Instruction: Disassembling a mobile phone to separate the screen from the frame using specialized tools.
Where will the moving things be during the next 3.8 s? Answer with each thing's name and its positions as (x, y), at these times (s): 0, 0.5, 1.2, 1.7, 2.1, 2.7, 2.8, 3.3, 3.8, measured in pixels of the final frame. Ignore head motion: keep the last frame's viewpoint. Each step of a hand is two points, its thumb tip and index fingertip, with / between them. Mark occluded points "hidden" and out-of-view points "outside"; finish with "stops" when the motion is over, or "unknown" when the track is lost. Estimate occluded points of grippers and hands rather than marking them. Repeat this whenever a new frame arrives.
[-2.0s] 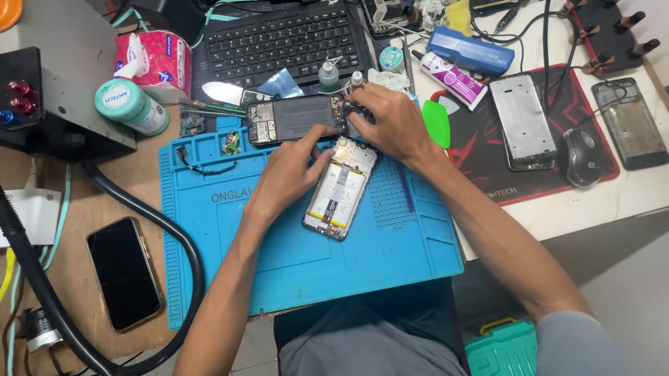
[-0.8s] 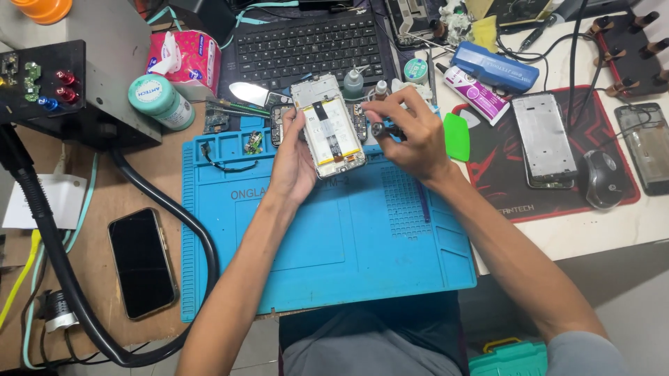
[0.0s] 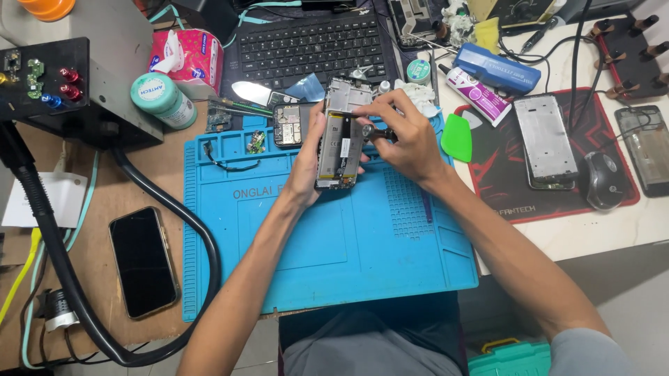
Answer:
phone screen assembly with metal frame: (342, 134) (338, 133) (309, 118) (248, 101) (234, 101) (234, 104) (235, 104) (249, 108) (249, 108)
white battery with yellow edges: (340, 146) (337, 146) (348, 125) (372, 103) (349, 106) (330, 122) stops
silver precision screwdriver: (375, 133) (386, 117) (385, 117) (397, 136) (382, 130) (346, 121) (346, 121) (343, 127) (347, 168)
left hand: (319, 119)/(342, 99) (320, 117)/(343, 102) (313, 110)/(292, 89) (231, 88)/(255, 81) (220, 88)/(250, 76) (225, 90)/(218, 78) (225, 92)/(208, 83) (246, 92)/(226, 83) (248, 94)/(232, 84)
right hand: (363, 118)/(358, 110) (366, 114)/(366, 114) (360, 116)/(365, 128) (387, 84)/(366, 100) (363, 89)/(332, 103) (327, 147)/(329, 112) (326, 147)/(329, 113) (327, 147)/(319, 116) (342, 170)/(331, 140)

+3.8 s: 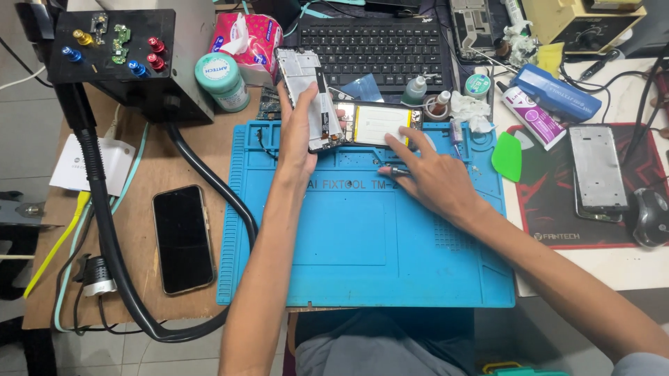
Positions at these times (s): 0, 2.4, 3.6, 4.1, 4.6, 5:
phone screen assembly with metal frame: (309, 99) (310, 99) (311, 93) (366, 106) (399, 135) (401, 141)
white battery with yellow edges: (382, 125) (435, 120) stops
silver precision screwdriver: (395, 171) hidden hidden hidden hidden (507, 133)
left hand: (315, 85)/(294, 73) (315, 84)/(298, 71) (316, 79)/(292, 62) (346, 91)/(370, 80) (381, 115)/(379, 100) (377, 128)/(382, 110)

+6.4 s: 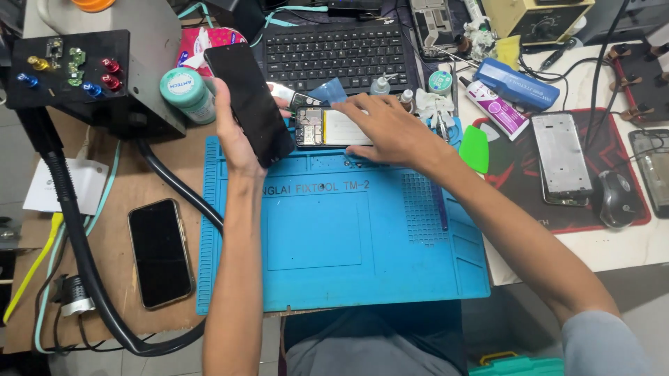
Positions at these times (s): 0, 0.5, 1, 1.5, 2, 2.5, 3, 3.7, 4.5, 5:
phone screen assembly with metal frame: (249, 104) (201, 102) (163, 104) (170, 101) (173, 101) (199, 100) (333, 137) (349, 150) (346, 160) (346, 152)
white battery with yellow edges: (347, 128) (336, 127) (295, 141) (266, 144) (277, 141) stops
black phone housing with circuit board: (341, 127) (331, 126) (287, 141) (264, 146) (273, 142) stops
thin metal pry blade with black handle: (295, 98) (295, 98) (295, 98) (295, 98) (288, 95) (310, 80) (392, 125) (416, 112) (405, 158) (403, 176)
left hand: (219, 83)/(273, 83) (160, 90)/(226, 84) (116, 97)/(192, 82) (125, 91)/(198, 81) (133, 88)/(196, 81) (160, 88)/(228, 83) (307, 114)/(344, 97) (314, 113)/(356, 86) (312, 108)/(367, 101) (311, 104)/(359, 95)
right hand: (350, 148)/(338, 109) (352, 154)/(320, 101) (317, 165)/(287, 118) (285, 169)/(252, 115) (294, 104)/(299, 85) (315, 93)/(322, 86) (392, 134)/(392, 121) (371, 115)/(374, 110) (383, 128)/(381, 130) (364, 160)/(364, 151)

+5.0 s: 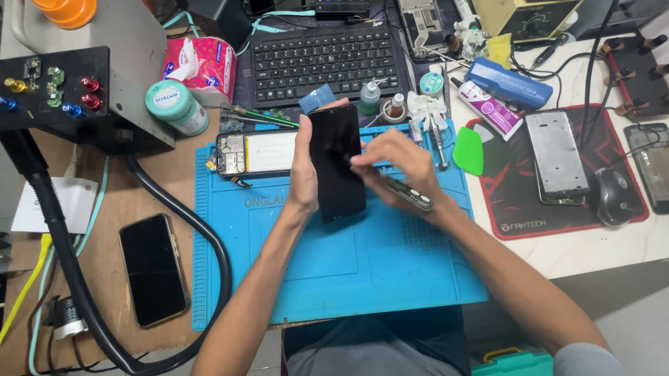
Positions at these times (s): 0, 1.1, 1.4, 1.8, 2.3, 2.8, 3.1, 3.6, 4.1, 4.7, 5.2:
phone screen assembly with metal frame: (337, 163) (314, 153) (316, 151) (337, 157) (342, 157) (334, 162) (334, 163) (330, 164) (327, 164) (320, 161) (330, 163)
thin metal pry blade with black handle: (395, 185) (373, 229) (422, 145) (427, 125) (422, 126) (414, 133) (408, 136) (407, 128) (399, 132) (384, 161) (389, 130)
left hand: (298, 116)/(348, 103) (265, 110)/(314, 96) (265, 113)/(320, 90) (315, 137)/(343, 96) (326, 147)/(349, 101) (310, 145)/(342, 105) (308, 138)/(341, 107) (301, 138)/(340, 112) (291, 131)/(334, 113) (275, 123)/(321, 107) (284, 124)/(326, 109)
right hand: (356, 170)/(354, 161) (338, 209)/(313, 181) (394, 123)/(377, 100) (376, 116)/(383, 96) (371, 119)/(376, 113) (361, 124)/(367, 112) (355, 124)/(360, 117) (353, 121)/(359, 119) (346, 118)/(349, 122) (345, 155)/(349, 158) (360, 145)/(354, 144)

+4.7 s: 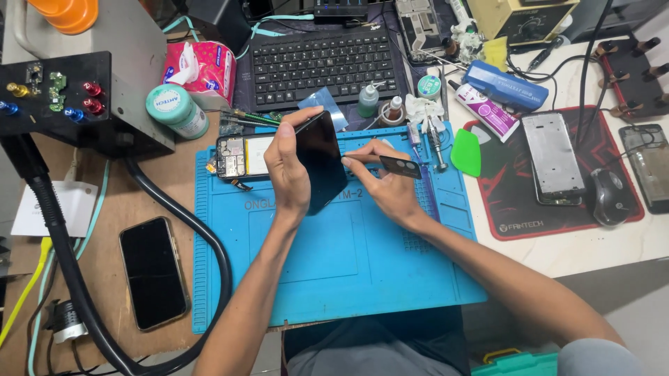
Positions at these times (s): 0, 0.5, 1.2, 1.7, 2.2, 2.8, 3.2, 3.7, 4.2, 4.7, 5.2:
phone screen assembly with metal frame: (320, 163) (330, 166) (336, 172) (336, 171) (333, 175) (326, 174) (322, 172) (310, 166) (327, 174) (329, 171) (317, 171)
thin metal pry blade with black handle: (384, 163) (387, 132) (406, 147) (410, 142) (396, 167) (390, 173) (389, 170) (412, 139) (386, 160) (390, 157) (372, 146)
left hand: (276, 126)/(321, 110) (285, 127)/(326, 112) (300, 139)/(344, 120) (301, 138)/(346, 121) (307, 143)/(342, 131) (298, 139)/(333, 129) (289, 137)/(325, 125) (278, 130)/(306, 123) (303, 144)/(328, 131) (307, 144)/(332, 133) (285, 139)/(314, 129)
right hand: (344, 157)/(349, 160) (359, 147)/(354, 147) (359, 133)/(365, 125) (360, 132)/(368, 127) (353, 140)/(355, 137) (349, 154)/(348, 152) (351, 164)/(351, 165) (364, 143)/(365, 144) (340, 148)/(343, 139) (344, 140)/(344, 133) (329, 134)/(324, 132)

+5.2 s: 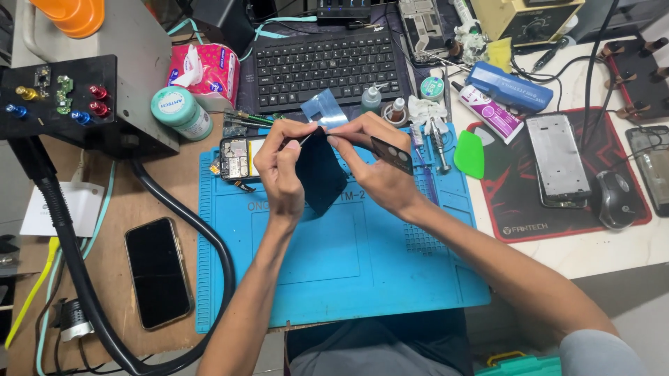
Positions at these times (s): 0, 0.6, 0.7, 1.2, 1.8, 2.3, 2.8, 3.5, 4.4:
thin metal pry blade with black handle: (375, 147) (377, 165) (382, 159) (377, 155) (378, 143) (373, 157) (383, 162) (407, 139) (429, 145)
left hand: (289, 140)/(317, 130) (292, 136)/(320, 126) (294, 136)/(320, 127) (289, 135)/(315, 124) (294, 138)/(319, 127) (288, 138)/(312, 127) (297, 135)/(324, 126) (326, 133)/(341, 131) (351, 152)/(350, 148)
right hand: (332, 135)/(328, 133) (352, 170)/(350, 173) (352, 170)/(355, 169) (334, 145)/(333, 137) (332, 132)/(333, 124) (337, 148)/(334, 146) (351, 161)/(349, 168) (363, 149)/(362, 138) (376, 134)/(380, 128)

